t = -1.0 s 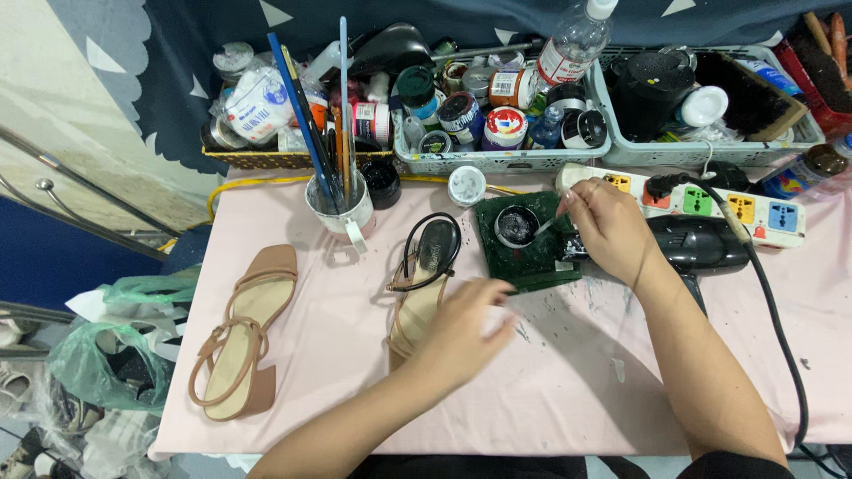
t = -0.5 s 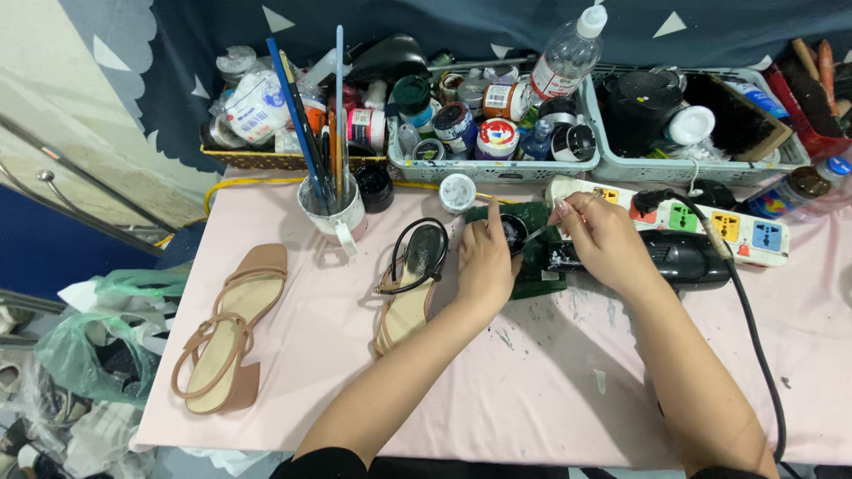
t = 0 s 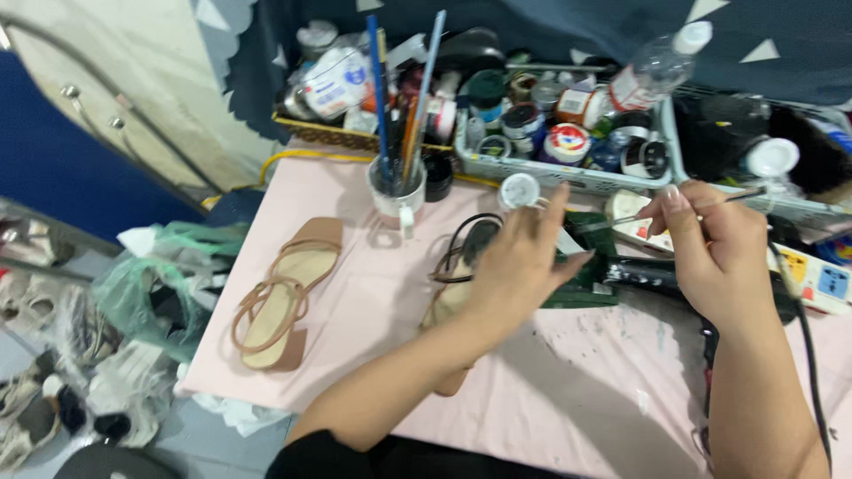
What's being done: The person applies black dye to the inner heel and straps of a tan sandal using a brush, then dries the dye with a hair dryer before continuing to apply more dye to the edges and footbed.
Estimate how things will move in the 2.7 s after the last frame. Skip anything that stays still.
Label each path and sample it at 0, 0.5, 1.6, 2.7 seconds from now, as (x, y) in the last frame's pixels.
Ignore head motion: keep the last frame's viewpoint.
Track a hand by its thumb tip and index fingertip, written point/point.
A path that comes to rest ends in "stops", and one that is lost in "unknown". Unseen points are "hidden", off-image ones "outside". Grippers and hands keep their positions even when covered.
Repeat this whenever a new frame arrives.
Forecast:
small jar of black dye: (480, 247) (379, 253) (369, 249) (369, 249)
thin metal stirring tool: (662, 213) (381, 225) (347, 224) (336, 223)
black paintbrush with yellowish handle tip: (387, 106) (387, 106) (408, 98) (441, 124)
left hand: (580, 259)/(552, 188) (395, 274)/(350, 228) (345, 219)/(349, 202) (335, 217)/(335, 201)
right hand: (666, 198)/(647, 213) (382, 211)/(384, 208) (396, 147)/(420, 142) (405, 170)/(412, 164)

